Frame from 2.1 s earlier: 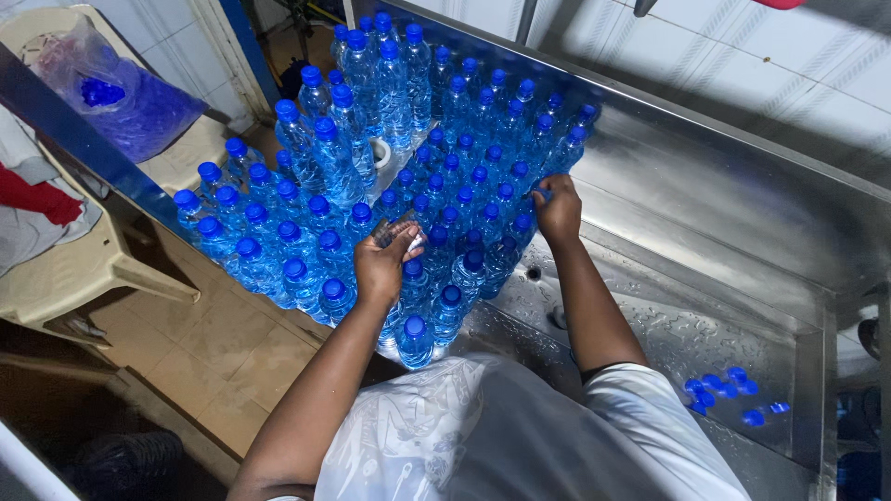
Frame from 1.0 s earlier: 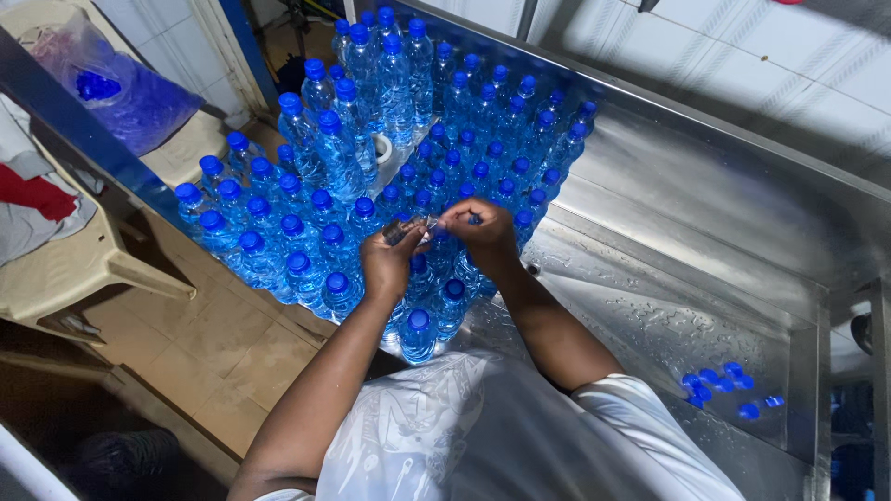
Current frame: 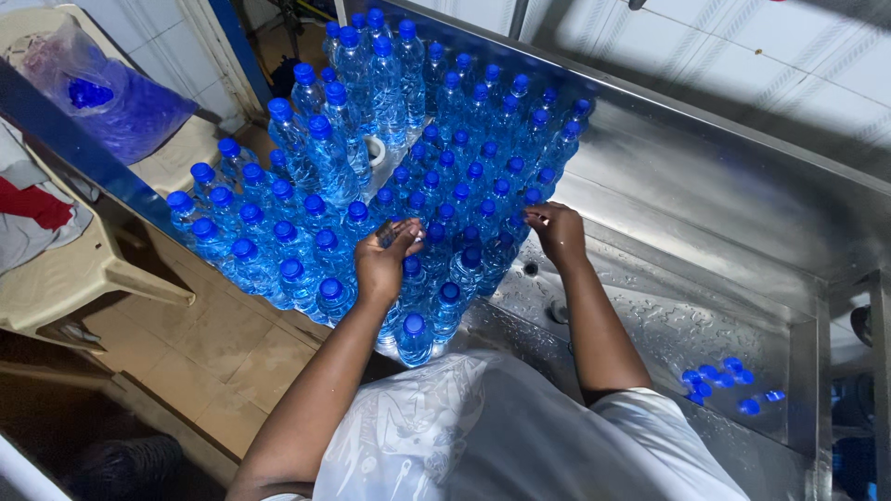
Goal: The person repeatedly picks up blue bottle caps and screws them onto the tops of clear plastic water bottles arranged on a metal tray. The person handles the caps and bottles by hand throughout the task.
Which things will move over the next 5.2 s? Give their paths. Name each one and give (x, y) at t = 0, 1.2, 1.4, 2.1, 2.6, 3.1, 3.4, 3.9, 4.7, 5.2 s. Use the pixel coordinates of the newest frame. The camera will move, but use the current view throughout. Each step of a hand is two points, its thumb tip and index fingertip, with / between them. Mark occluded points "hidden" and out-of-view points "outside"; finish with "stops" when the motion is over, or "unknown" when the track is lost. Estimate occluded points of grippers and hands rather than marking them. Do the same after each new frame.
small bunch of clear plastic cap seals: (401, 234) (400, 236) (399, 237) (378, 232) (389, 234) (390, 235) (390, 233) stops
clear plastic cap seal: hidden (424, 226) (419, 238) (503, 182) hidden hidden hidden hidden hidden hidden
clear plastic cap seal: hidden hidden hidden hidden hidden (409, 229) (412, 230) (508, 191) hidden hidden
left hand: (419, 231)/(418, 224) (419, 237)/(415, 229) (416, 238)/(411, 230) (376, 230)/(393, 211) (404, 226)/(403, 216) (406, 229)/(405, 224) (408, 229)/(407, 222) (403, 228)/(401, 218) (399, 225)/(396, 213) (398, 222)/(398, 216)
right hand: (517, 220)/(516, 208) (429, 226)/(432, 220) (438, 242)/(428, 239) (487, 187)/(492, 176) (470, 207)/(490, 175) (402, 230)/(400, 227) (420, 239)/(414, 228) (498, 194)/(491, 188) (461, 237)/(469, 203) (396, 245)/(395, 221)

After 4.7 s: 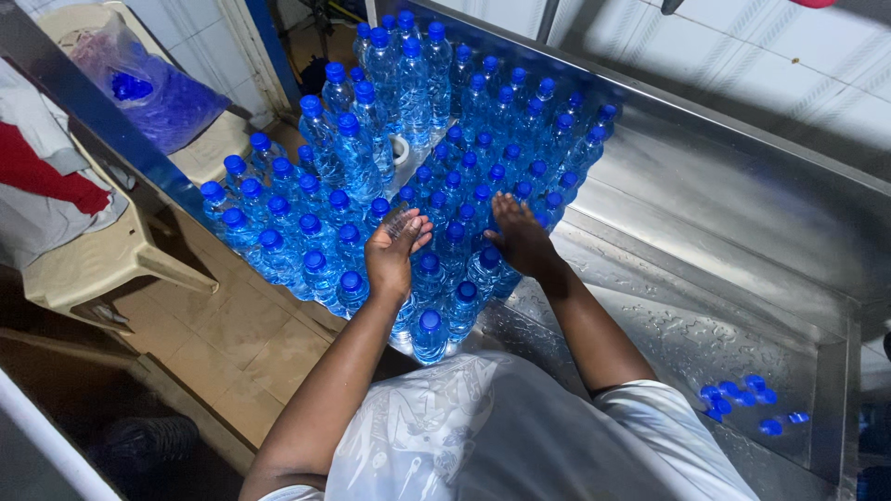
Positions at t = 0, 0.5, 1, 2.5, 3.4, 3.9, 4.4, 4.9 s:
clear plastic cap seal: hidden hidden hidden hidden (426, 231) (488, 193) hidden hidden
right hand: (480, 237)/(489, 203) (416, 241)/(416, 217) (432, 235)/(432, 225) (467, 187)/(477, 157) (442, 236)/(426, 224) (475, 190)/(473, 194) (461, 211)/(467, 188) (418, 231)/(415, 222)

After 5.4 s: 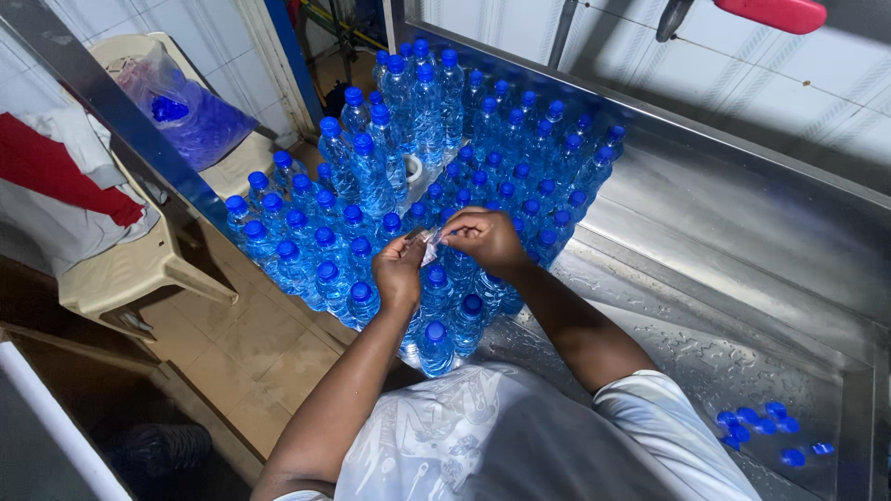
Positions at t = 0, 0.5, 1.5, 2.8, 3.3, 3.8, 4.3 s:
small bunch of clear plastic cap seals: (422, 248) (422, 248) (408, 241) (414, 240) (422, 243) (444, 257) hidden
clear plastic cap seal: (434, 237) (486, 168) hidden hidden hidden hidden hidden
clear plastic cap seal: hidden hidden hidden hidden hidden (457, 257) (469, 284)
left hand: (428, 238)/(426, 232) (429, 237)/(428, 226) (428, 232)/(424, 227) (420, 232)/(413, 220) (431, 235)/(426, 228) (459, 264)/(456, 251) (457, 291)/(462, 280)
right hand: (441, 245)/(439, 241) (478, 168)/(473, 162) (439, 222)/(431, 200) (451, 192)/(446, 193) (451, 206)/(447, 172) (459, 259)/(456, 250) (482, 295)/(485, 287)

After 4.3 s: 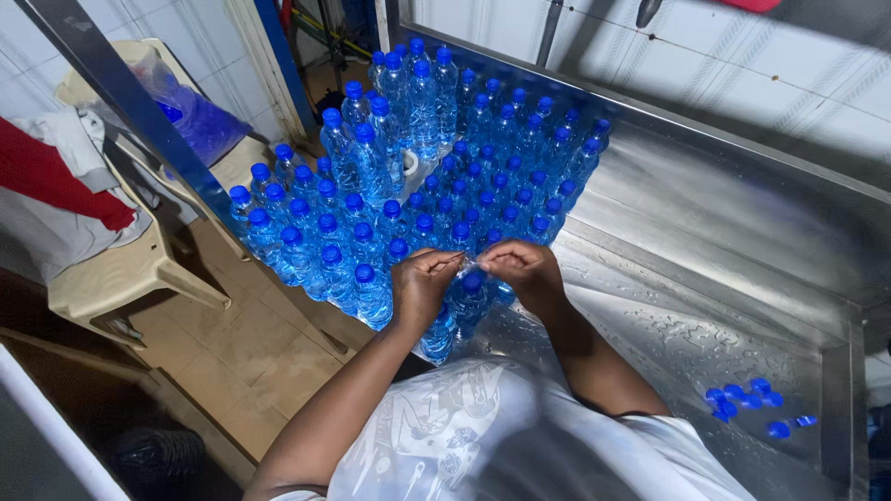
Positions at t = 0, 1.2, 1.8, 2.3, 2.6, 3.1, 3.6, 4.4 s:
clear plastic cap seal: (471, 262) (467, 281) (469, 303) (481, 275) hidden hidden hidden hidden
left hand: (459, 269)/(463, 258) (458, 287)/(456, 275) (462, 304)/(468, 294) (435, 300)/(437, 284) (414, 297)/(416, 284) (300, 317)/(299, 299) outside outside
right hand: (483, 272)/(486, 264) (482, 288)/(486, 264) (484, 316)/(474, 305) (471, 277)/(472, 266) (474, 307)/(469, 275) (392, 273)/(383, 230) outside outside

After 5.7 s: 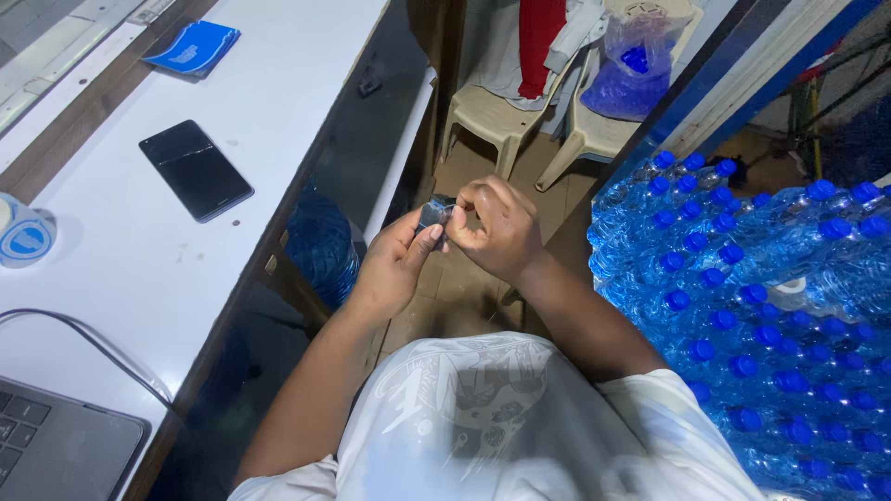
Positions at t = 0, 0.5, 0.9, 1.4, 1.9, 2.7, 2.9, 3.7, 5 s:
thick stack of clear plastic cap seals: (434, 217) (434, 226) (413, 214) (418, 216) (420, 217) (430, 227) (418, 220) (401, 234) (566, 221)
left hand: (442, 230)/(450, 235) (440, 241)/(436, 226) (410, 225)/(421, 216) (432, 230)/(433, 209) (419, 232)/(429, 218) (429, 247)/(439, 238) (418, 238)/(431, 227) (396, 249)/(405, 229) (574, 249)/(574, 239)
right hand: (460, 208)/(460, 209) (460, 191)/(464, 191) (441, 206)/(440, 200) (432, 222)/(436, 224) (452, 211)/(449, 209) (453, 200)/(452, 199) (434, 217)/(424, 204) (421, 243)/(428, 240) (568, 251)/(589, 238)

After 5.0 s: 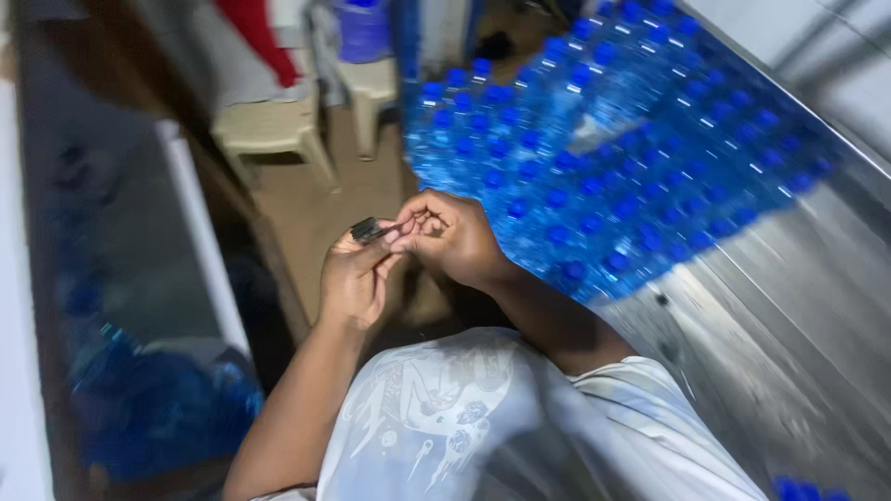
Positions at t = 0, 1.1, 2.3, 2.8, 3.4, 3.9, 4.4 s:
thick stack of clear plastic cap seals: (369, 231) (530, 225) (546, 231) (531, 230) (519, 221) (531, 230) (522, 225)
left hand: (399, 240)/(394, 230) (549, 238)/(546, 233) (562, 239)/(558, 234) (544, 243)/(545, 238) (523, 222)/(526, 217) (546, 234)/(541, 229) (536, 238)/(534, 234)
right hand: (394, 251)/(402, 225) (591, 282)/(587, 267) (575, 242)/(578, 236) (580, 245)/(567, 230) (563, 228)/(557, 215) (553, 245)/(558, 224) (561, 244)/(562, 235)

